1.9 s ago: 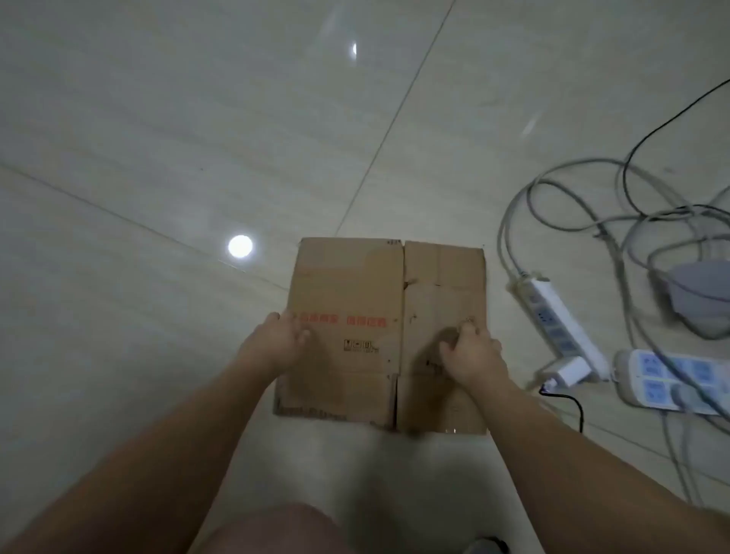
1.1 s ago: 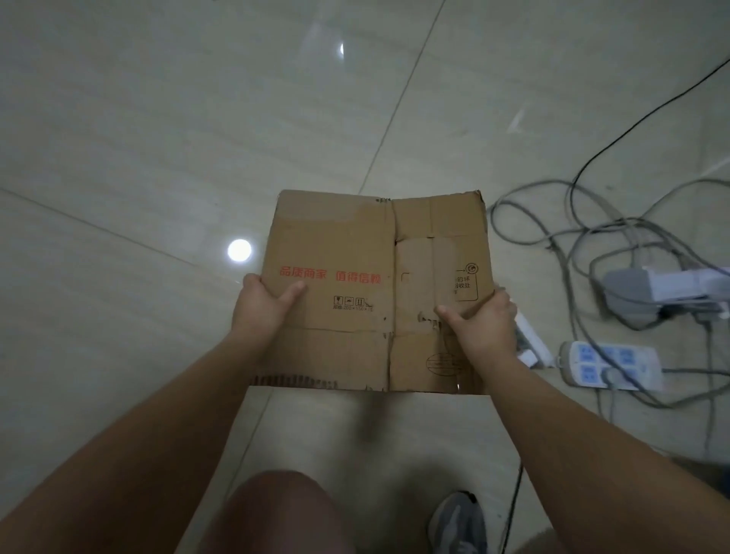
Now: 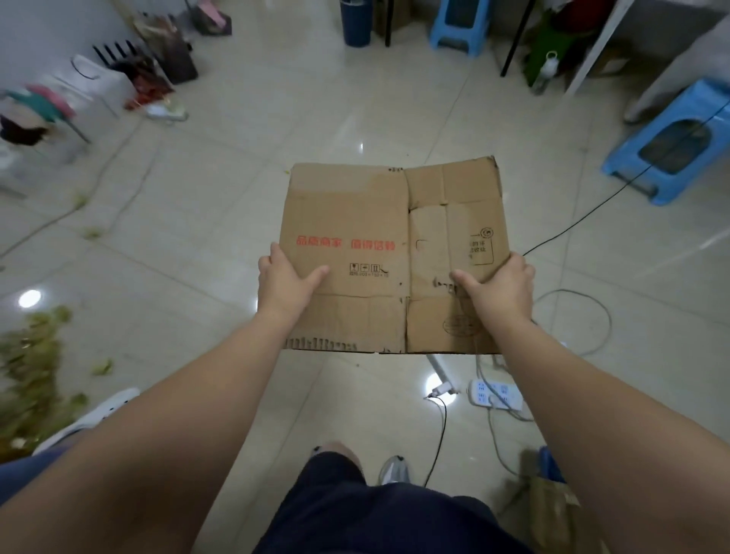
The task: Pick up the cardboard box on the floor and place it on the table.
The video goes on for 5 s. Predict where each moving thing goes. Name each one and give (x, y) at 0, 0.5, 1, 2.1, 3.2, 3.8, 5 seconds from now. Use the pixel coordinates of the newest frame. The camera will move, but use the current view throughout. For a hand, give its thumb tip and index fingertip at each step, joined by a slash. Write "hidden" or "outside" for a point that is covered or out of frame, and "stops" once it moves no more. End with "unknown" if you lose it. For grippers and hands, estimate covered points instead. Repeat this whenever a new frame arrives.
small cardboard box with red print: (395, 258) (388, 176) (388, 85) outside outside outside outside
left hand: (327, 265)/(284, 248) (329, 179)/(295, 163) (340, 80)/(318, 70) outside outside outside outside
right hand: (455, 268)/(504, 257) (434, 186)/(478, 180) (427, 96)/(466, 92) outside outside outside outside

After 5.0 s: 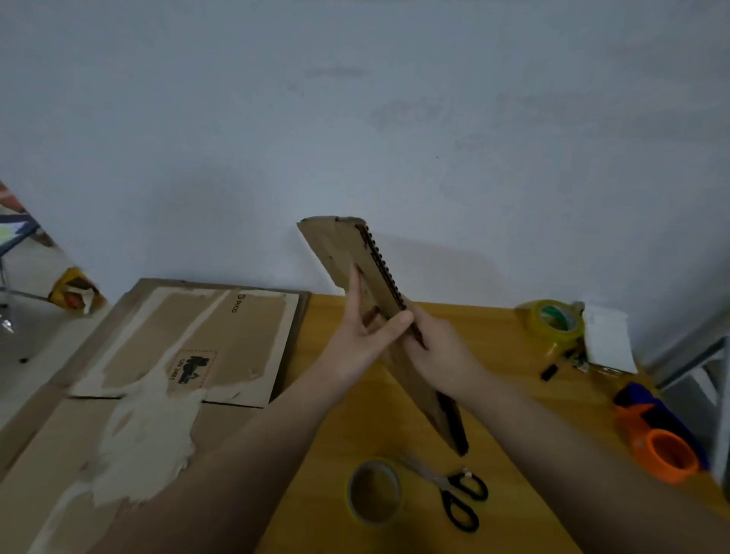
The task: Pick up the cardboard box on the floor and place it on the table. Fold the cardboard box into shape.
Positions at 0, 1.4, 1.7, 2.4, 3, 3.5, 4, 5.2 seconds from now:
small cardboard box with red print: (382, 308) (427, 296) (427, 306) (440, 340) (455, 346) (466, 339) (454, 326) (415, 339)
left hand: (416, 314)/(363, 258) (356, 247)/(348, 249) (396, 317)/(361, 254) (385, 308)/(370, 277) (357, 295)/(353, 279) (460, 410)/(447, 340) (443, 378)/(432, 324) (354, 348)/(367, 344)
right hand: (394, 326)/(380, 285) (472, 268)/(468, 255) (470, 266)/(470, 255) (493, 304)/(491, 306) (498, 303)/(481, 282) (493, 306)/(488, 283) (484, 341)/(508, 304) (457, 358)/(443, 346)

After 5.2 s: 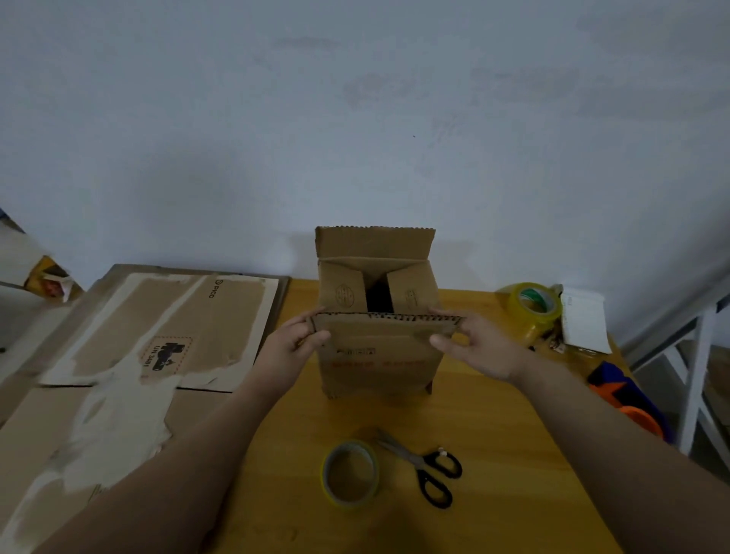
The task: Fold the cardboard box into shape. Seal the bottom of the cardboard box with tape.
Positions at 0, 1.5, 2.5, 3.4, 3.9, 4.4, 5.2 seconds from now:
small cardboard box with red print: (378, 320) (428, 310) (336, 348) (378, 380) stops
yellow tape roll with patterned core: (350, 473) (350, 473) (350, 473) (369, 467) (363, 443) (380, 366) (389, 287)
left hand: (326, 331)/(339, 328) (409, 325)/(377, 280) (317, 322)/(300, 286) (370, 472)/(363, 422) (375, 407)/(370, 397) (339, 315)/(338, 334) (310, 288)/(289, 245)
right hand: (428, 340)/(416, 328) (424, 291)/(423, 270) (350, 417)/(347, 411) (395, 477)/(398, 427) (376, 398)/(378, 407) (361, 341)/(365, 292) (359, 236)/(367, 244)

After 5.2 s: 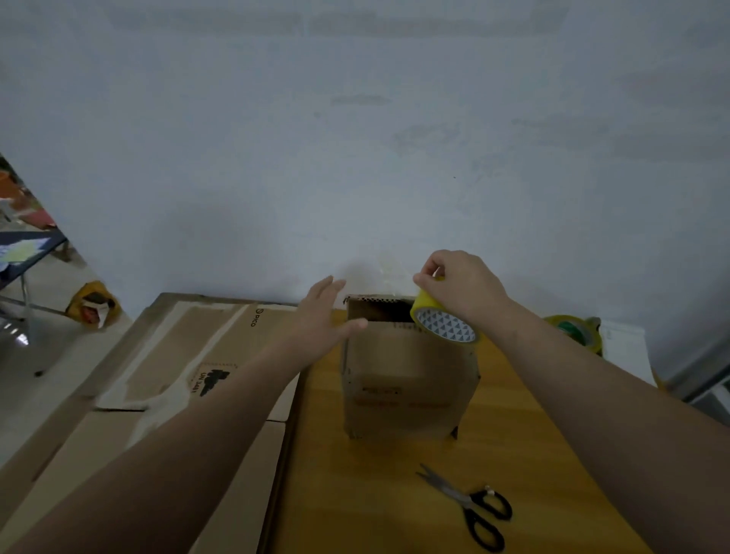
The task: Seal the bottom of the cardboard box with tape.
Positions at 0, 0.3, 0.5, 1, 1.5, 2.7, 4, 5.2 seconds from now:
small cardboard box with red print: (408, 368) (403, 364) (405, 362) (432, 378) (428, 381) (428, 381) (439, 381) (411, 372)
yellow tape roll with patterned core: (444, 319) (434, 329) (433, 322) (438, 334) (434, 320) (435, 341) (453, 330) (426, 325)
left hand: (367, 319)/(344, 277) (377, 343)/(363, 308) (373, 335)/(365, 308) (389, 326)/(386, 328) (372, 302)/(381, 311) (351, 335)/(356, 349) (419, 374)/(372, 322) (399, 387)/(375, 310)
right hand: (415, 270)/(422, 277) (405, 289)/(413, 296) (399, 285)/(406, 291) (394, 300)/(405, 304) (437, 294)/(454, 320) (409, 297)/(420, 311) (450, 301)/(450, 308) (418, 280)/(445, 309)

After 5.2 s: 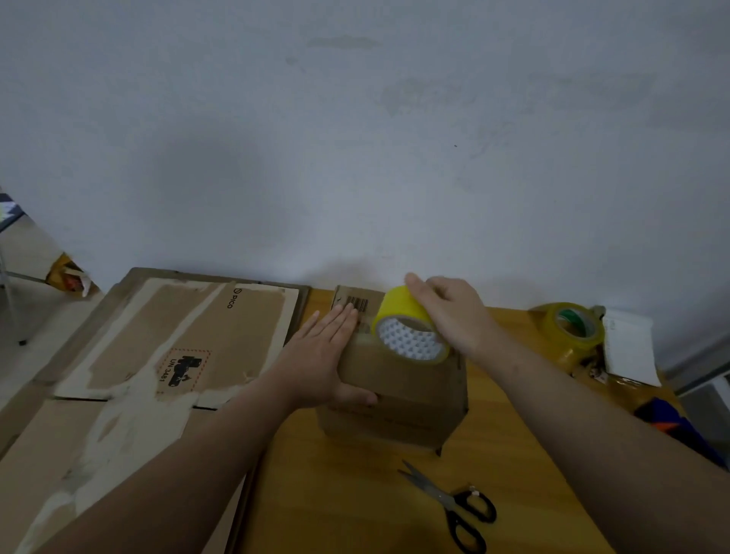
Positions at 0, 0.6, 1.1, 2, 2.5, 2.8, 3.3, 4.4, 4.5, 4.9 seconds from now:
small cardboard box with red print: (394, 377) (397, 368) (387, 358) (400, 356) (401, 329) (401, 327) stops
yellow tape roll with patterned core: (412, 327) (476, 333) (471, 324) (495, 375) (424, 406) (390, 397) (354, 395) (346, 410) (351, 410) (347, 402)
left hand: (378, 398)/(356, 303) (431, 410)/(402, 313) (435, 401)/(413, 306) (417, 347)/(372, 288) (392, 364)/(423, 335) (360, 340)/(367, 319) (364, 349)/(351, 341) (353, 365)/(351, 360) (355, 366)/(355, 363) (355, 361)/(353, 353)
right hand: (404, 275)/(435, 310) (448, 281)/(474, 294) (441, 283)/(488, 301) (440, 338)/(495, 349) (437, 375)/(455, 404) (422, 358)/(409, 324) (391, 340)/(403, 328) (362, 331)/(365, 296) (365, 329)/(371, 295) (360, 335)/(370, 294)

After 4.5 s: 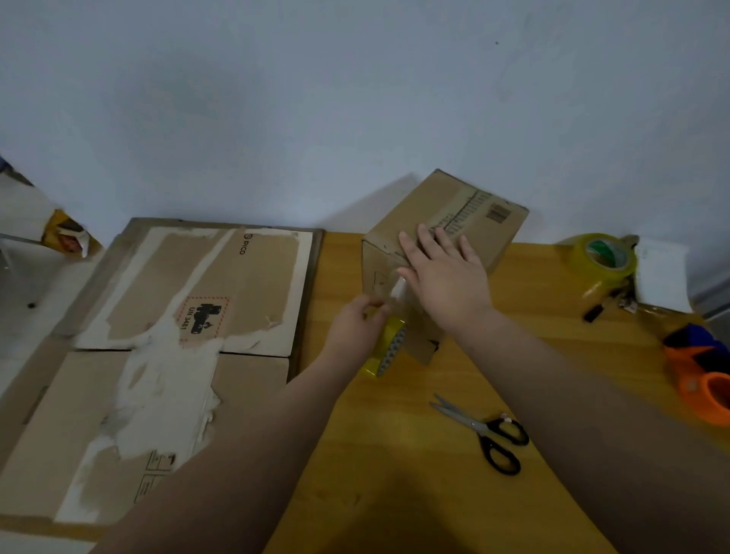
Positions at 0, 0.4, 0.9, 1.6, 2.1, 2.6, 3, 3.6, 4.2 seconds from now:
small cardboard box with red print: (436, 256) (433, 255) (434, 252) (449, 285) stops
yellow tape roll with patterned core: (386, 346) (380, 339) (387, 344) (436, 375) (430, 383) (421, 384) (413, 397) (408, 396) (371, 436)
black-handled scissors: (482, 431) (482, 431) (482, 431) (482, 431) (486, 430) (537, 382) (484, 369) (474, 365) (463, 415)
left hand: (389, 302)/(387, 299) (388, 296)/(383, 290) (395, 301)/(391, 301) (436, 333)/(427, 332) (430, 339)/(421, 335) (419, 333)/(410, 333) (416, 343)/(412, 347) (412, 343)/(412, 345) (372, 385)/(371, 396)
right hand: (400, 262)/(403, 226) (393, 269)/(401, 225) (396, 273)/(408, 226) (484, 374)/(475, 372) (502, 450)/(485, 408) (542, 407)/(530, 391) (481, 384)/(479, 382) (471, 381)/(466, 372) (454, 434)/(466, 429)

